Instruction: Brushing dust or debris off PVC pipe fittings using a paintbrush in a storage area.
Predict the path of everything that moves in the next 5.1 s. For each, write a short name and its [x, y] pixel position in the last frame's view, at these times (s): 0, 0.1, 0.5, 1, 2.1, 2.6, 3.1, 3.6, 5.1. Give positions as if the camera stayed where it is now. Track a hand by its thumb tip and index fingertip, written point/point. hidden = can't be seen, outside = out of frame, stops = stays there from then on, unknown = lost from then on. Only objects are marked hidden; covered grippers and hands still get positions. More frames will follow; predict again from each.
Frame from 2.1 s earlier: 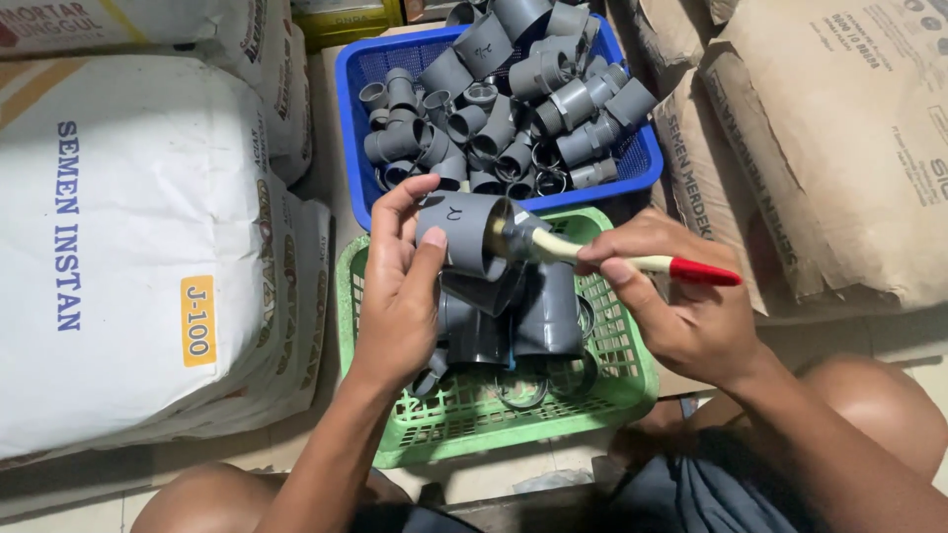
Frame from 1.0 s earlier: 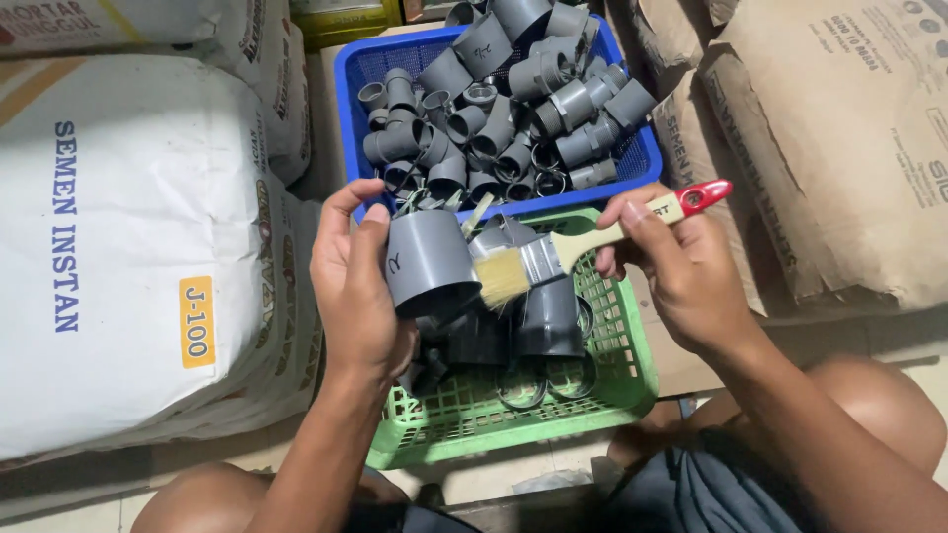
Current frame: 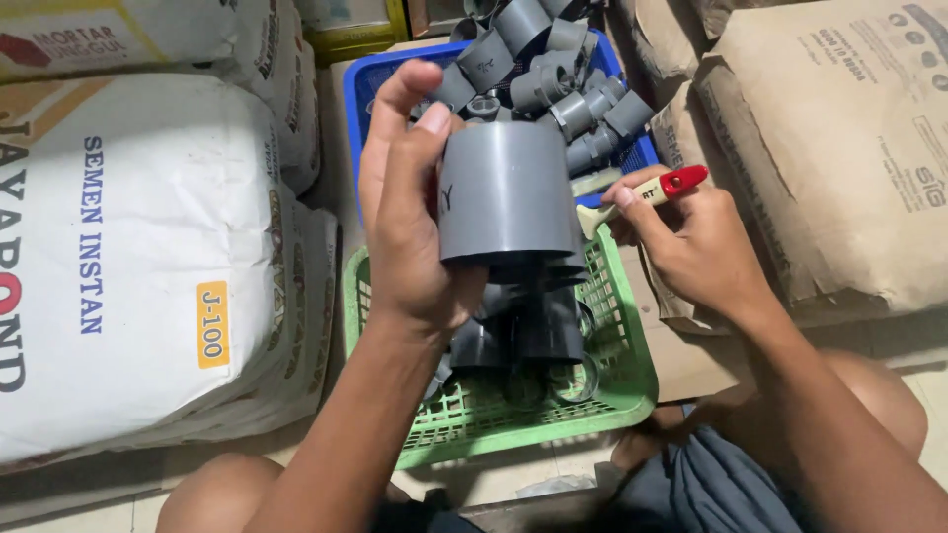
paintbrush with red-tipped cream handle: [619, 203] [645, 191] [595, 247] [534, 272] [582, 256] [512, 318] [529, 314] [530, 293] [517, 336]
string-tied bunch of grey PVC couplings: [511, 215] [521, 205] [402, 274] [373, 282] [417, 288] [432, 295] [434, 292] [414, 297] [454, 266]
left hand: [439, 115]/[435, 84] [418, 105]/[418, 61] [286, 220]/[279, 191] [297, 220]/[291, 198] [330, 230]/[325, 216] [362, 237]/[359, 220] [372, 233]/[367, 217] [347, 241]/[340, 218] [420, 227]/[426, 188]
right hand: [621, 194]/[608, 212] [627, 188]/[612, 204] [604, 234]/[583, 246] [547, 270]/[526, 266] [590, 262]/[572, 248] [520, 329]/[501, 317] [533, 314]/[511, 313] [527, 299]/[511, 294] [544, 384]/[513, 351]

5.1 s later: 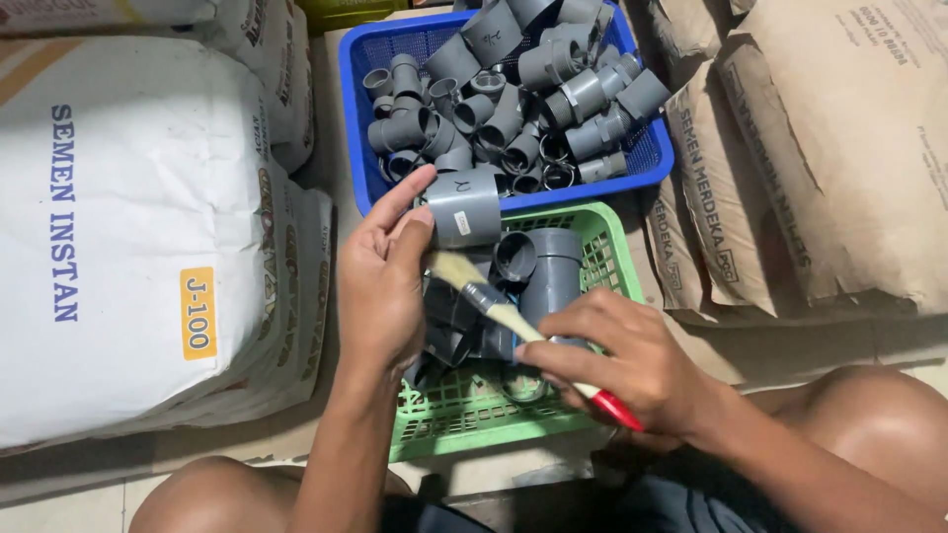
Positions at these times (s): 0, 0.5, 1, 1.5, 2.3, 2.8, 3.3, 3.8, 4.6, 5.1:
paintbrush with red-tipped cream handle: [530, 335] [509, 366] [577, 312] [534, 354] [657, 294] [786, 209] [700, 242] [615, 237] [587, 258] [547, 304]
string-tied bunch of grey PVC couplings: [462, 255] [459, 243] [465, 246] [472, 252] [539, 294] [692, 184] [455, 275] [454, 284] [468, 276] [468, 275]
left hand: [426, 212]/[433, 169] [422, 211]/[405, 159] [427, 214]/[405, 167] [427, 212]/[415, 178] [514, 296]/[525, 213] [656, 191]/[680, 166] [360, 281]/[389, 288] [352, 296]/[380, 269] [399, 286]/[411, 261] [406, 278]/[422, 258]
right hand: [561, 388]/[526, 350] [553, 387]/[498, 377] [578, 344]/[563, 314] [530, 368]/[540, 366] [596, 283]/[581, 296] [816, 151]/[744, 190] [742, 176]/[682, 222] [623, 204]/[603, 230] [598, 238]/[570, 257] [537, 298]/[529, 309]

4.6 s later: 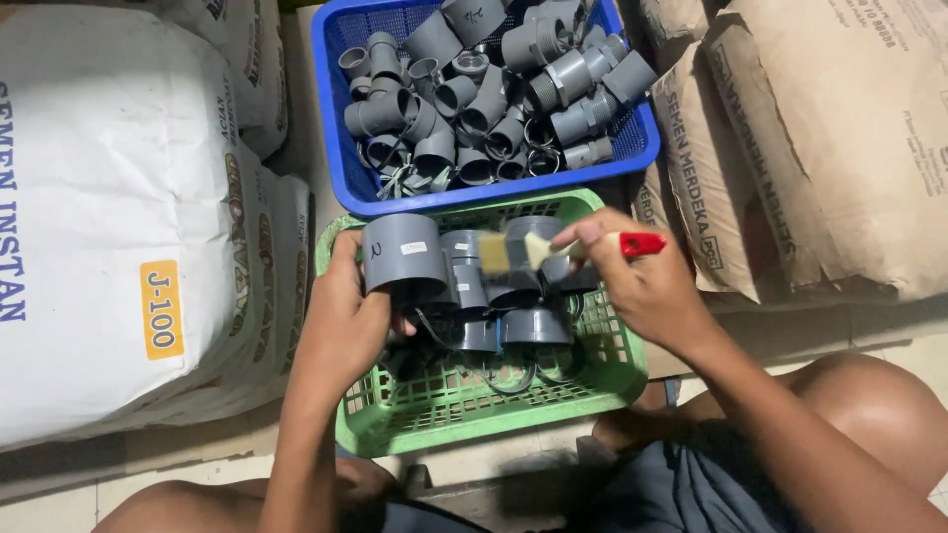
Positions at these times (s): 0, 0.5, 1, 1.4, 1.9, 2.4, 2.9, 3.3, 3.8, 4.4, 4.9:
paintbrush with red-tipped cream handle: [572, 247] [530, 295] [539, 278] [596, 229] [597, 226] [577, 258] [569, 262] [591, 261] [634, 201] [536, 257] [551, 242]
string-tied bunch of grey PVC couplings: [449, 266] [448, 265] [452, 261] [457, 255] [475, 260] [466, 266] [467, 271] [475, 277] [500, 282] [528, 303] [537, 295]
left hand: [376, 278]/[389, 251] [384, 269]/[401, 248] [386, 268]/[402, 248] [392, 263]/[402, 239] [425, 267]/[434, 245] [406, 273]/[429, 241] [408, 282]/[434, 236] [419, 286]/[440, 234] [465, 302]/[495, 258] [502, 324]/[507, 238] [507, 335]/[524, 254]
right hand: [582, 226]/[554, 246] [520, 289]/[512, 300] [560, 243]/[528, 272] [662, 183]/[600, 213] [646, 185]/[591, 213] [602, 213]/[560, 250] [585, 227]/[549, 250] [610, 216]/[571, 252] [668, 182]/[639, 192] [538, 309]/[521, 239] [539, 333]/[537, 263]

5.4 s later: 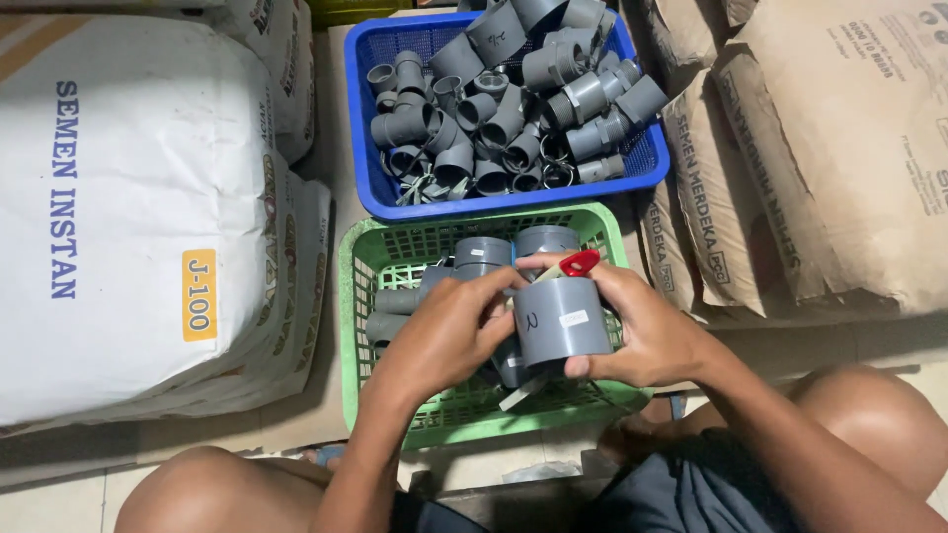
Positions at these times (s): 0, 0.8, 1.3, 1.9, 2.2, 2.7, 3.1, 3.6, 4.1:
paintbrush with red-tipped cream handle: [557, 272] [410, 239] [467, 262] [347, 231] [469, 271] [436, 274] [454, 283] [481, 282] [447, 254]
string-tied bunch of grey PVC couplings: [551, 329] [631, 249] [698, 221] [615, 233] [600, 268] [623, 256] [621, 255] [614, 260] [604, 267]
left hand: [515, 321]/[530, 302] [426, 227]/[441, 243] [480, 253]/[487, 274] [323, 215]/[365, 214] [466, 257]/[486, 265] [438, 263]/[455, 277] [476, 281]/[460, 289] [486, 273]/[495, 292] [438, 237]/[468, 244]
right hand: [557, 368]/[527, 263] [721, 237]/[650, 187] [871, 213]/[778, 147] [807, 210]/[692, 152] [650, 275]/[629, 219] [698, 257]/[653, 195] [694, 252]/[651, 184] [649, 278]/[637, 198] [613, 322]/[613, 224]

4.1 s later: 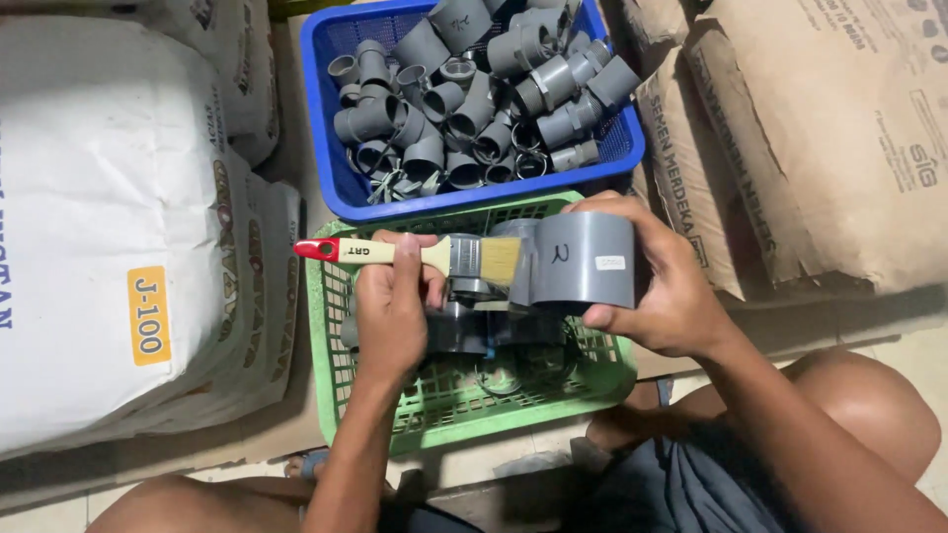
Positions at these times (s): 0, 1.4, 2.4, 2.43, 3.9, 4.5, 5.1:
paintbrush with red-tipped cream handle: [412, 255] [407, 261] [411, 261] [407, 261] [438, 274] [492, 313] [488, 316]
string-tied bunch of grey PVC couplings: [570, 264] [558, 263] [574, 248] [570, 251] [607, 229] [565, 251] [533, 309]
left hand: [401, 238]/[434, 242] [400, 241]/[432, 251] [396, 239]/[427, 250] [389, 238]/[421, 247] [426, 252]/[458, 269] [491, 284]/[516, 288] [504, 293]/[509, 309]
right hand: [579, 322]/[578, 217] [578, 314]/[574, 217] [614, 279]/[598, 192] [607, 289]/[593, 198] [702, 187]/[604, 169] [662, 204]/[580, 177] [533, 370]/[499, 268]

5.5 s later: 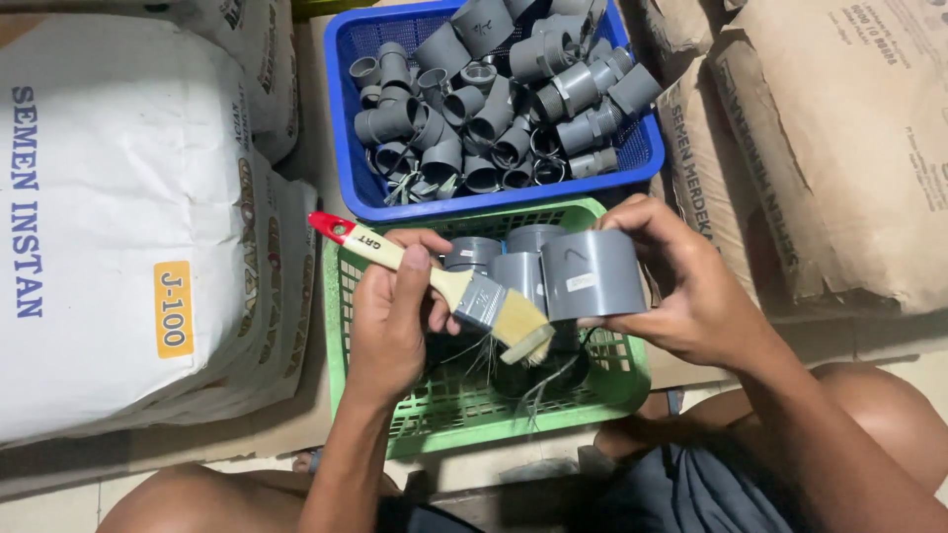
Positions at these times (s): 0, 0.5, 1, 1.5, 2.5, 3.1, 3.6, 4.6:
paintbrush with red-tipped cream handle: [434, 277] [361, 248] [393, 254] [428, 250] [406, 250] [404, 252] [439, 267] [433, 253]
string-tied bunch of grey PVC couplings: [563, 284] [590, 237] [629, 206] [615, 229] [600, 237] [598, 242] [621, 232] [651, 186]
left hand: [419, 251]/[447, 255] [340, 235]/[370, 239] [396, 238]/[420, 249] [427, 239]/[461, 241] [414, 239]/[444, 234] [420, 243]/[449, 242] [451, 263]/[465, 270] [427, 240]/[456, 238]
right hand: [589, 323]/[601, 238] [654, 270]/[694, 182] [708, 216]/[754, 143] [685, 243]/[714, 165] [649, 255]/[687, 177] [638, 260]/[673, 183] [715, 241]/[740, 162] [861, 175]/[723, 131]

